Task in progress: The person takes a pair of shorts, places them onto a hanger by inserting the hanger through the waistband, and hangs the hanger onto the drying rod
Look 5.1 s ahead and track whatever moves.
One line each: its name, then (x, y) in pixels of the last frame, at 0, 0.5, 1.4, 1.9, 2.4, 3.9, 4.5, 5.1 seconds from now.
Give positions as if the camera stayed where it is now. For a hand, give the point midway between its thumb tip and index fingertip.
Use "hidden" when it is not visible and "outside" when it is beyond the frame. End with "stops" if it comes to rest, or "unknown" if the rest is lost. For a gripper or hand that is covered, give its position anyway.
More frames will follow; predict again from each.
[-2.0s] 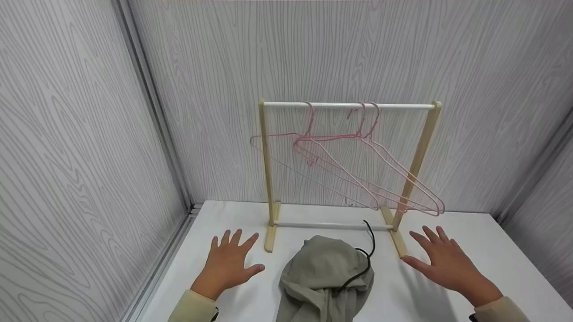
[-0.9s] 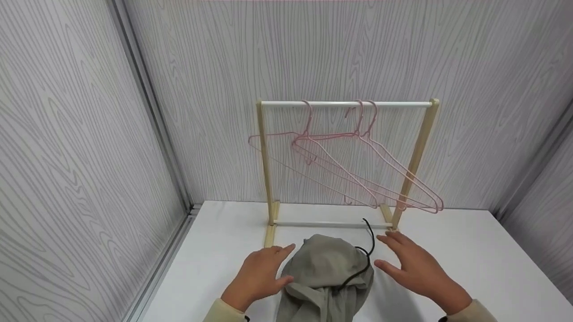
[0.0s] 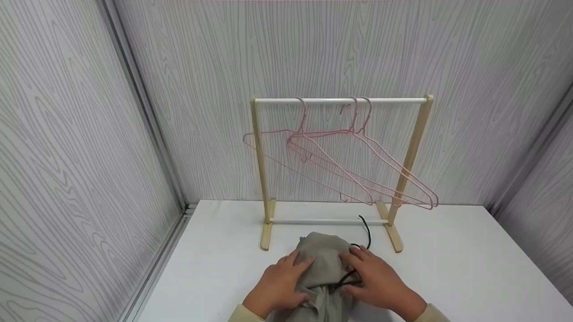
gray-green drawstring shorts: (324, 277) (324, 279) (325, 280) (327, 279) (332, 271) (330, 292) (336, 293) (334, 297)
left hand: (310, 271) (312, 274) (307, 268) (310, 251) (301, 228) (288, 280) (292, 306) (312, 260)
right hand: (335, 266) (333, 267) (339, 268) (346, 241) (356, 222) (346, 291) (338, 307) (367, 276)

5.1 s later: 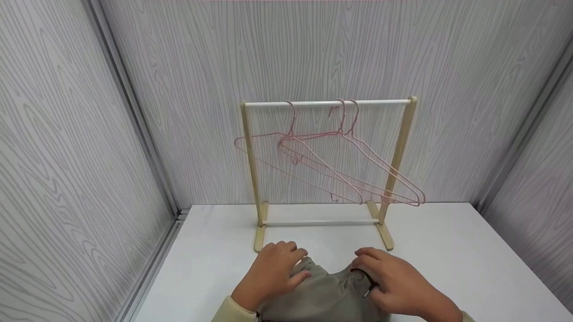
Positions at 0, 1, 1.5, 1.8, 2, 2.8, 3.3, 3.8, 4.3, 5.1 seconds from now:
gray-green drawstring shorts: (328, 295) (334, 295) (333, 289) (327, 278) (327, 273) (334, 261) (336, 263) (333, 267) (331, 273) (329, 274)
left hand: (305, 260) (304, 266) (290, 255) (281, 243) (279, 236) (278, 214) (277, 215) (267, 211) (265, 222) (254, 229)
right hand: (359, 273) (375, 262) (379, 259) (383, 245) (386, 239) (393, 215) (395, 212) (385, 232) (383, 261) (392, 255)

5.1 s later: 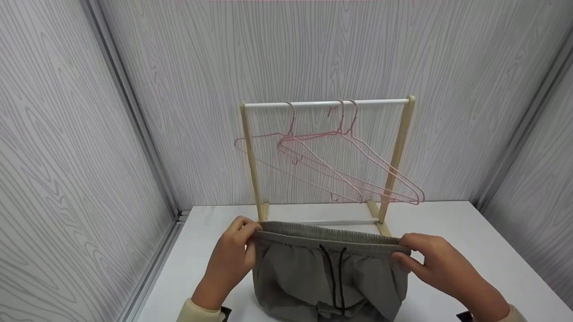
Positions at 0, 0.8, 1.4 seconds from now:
gray-green drawstring shorts: (329, 274) (331, 268) (331, 256)
left hand: (255, 229) (255, 222) (250, 205)
right hand: (392, 254) (400, 225) (403, 206)

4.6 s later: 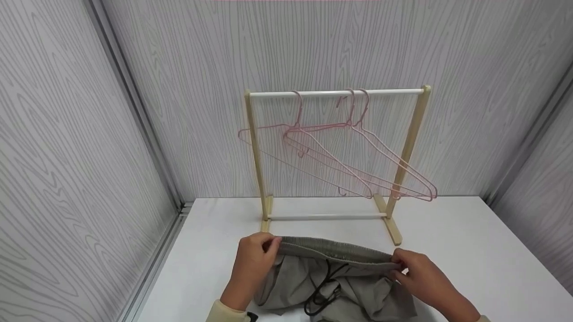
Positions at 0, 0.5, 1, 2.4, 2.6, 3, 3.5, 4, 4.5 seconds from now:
pink wire hanger: (300, 147) (300, 147) (300, 147) (298, 147) (298, 146) (299, 145) (306, 135) (324, 133) (349, 156)
right hand: (386, 267) (381, 273) (362, 199) (332, 176) (332, 175) (333, 171) (347, 167) (373, 173) (409, 197)

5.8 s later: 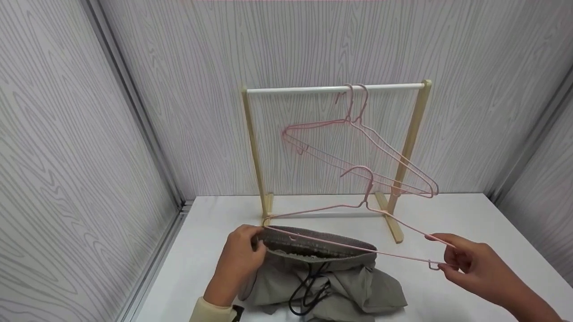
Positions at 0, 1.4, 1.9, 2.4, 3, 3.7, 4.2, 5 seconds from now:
gray-green drawstring shorts: (321, 276) (322, 282) (320, 281) (306, 282) (293, 281) (293, 281) (293, 281) (302, 279)
pink wire hanger: (362, 225) (336, 247) (333, 244) (315, 250) (313, 249) (311, 246) (306, 241) (298, 236)
left hand: (260, 232) (282, 236) (281, 230) (288, 235) (284, 233) (282, 231) (277, 229) (269, 224)
right hand: (430, 248) (399, 259) (392, 258) (375, 261) (377, 270) (342, 265) (356, 275) (390, 263)

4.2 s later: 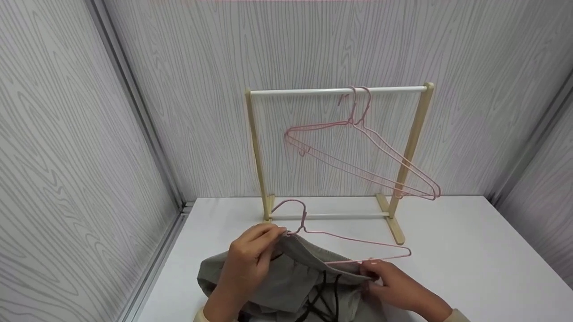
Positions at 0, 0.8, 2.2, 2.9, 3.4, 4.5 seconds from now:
gray-green drawstring shorts: (295, 283) (305, 281) (310, 279) (311, 279) (309, 275) (311, 272)
pink wire hanger: (309, 242) (301, 237) (300, 236) (304, 234) (307, 227) (316, 223)
left hand: (281, 230) (273, 226) (272, 225) (276, 225) (282, 217) (292, 212)
right hand: (358, 276) (393, 265) (412, 243) (403, 240) (393, 231) (381, 222)

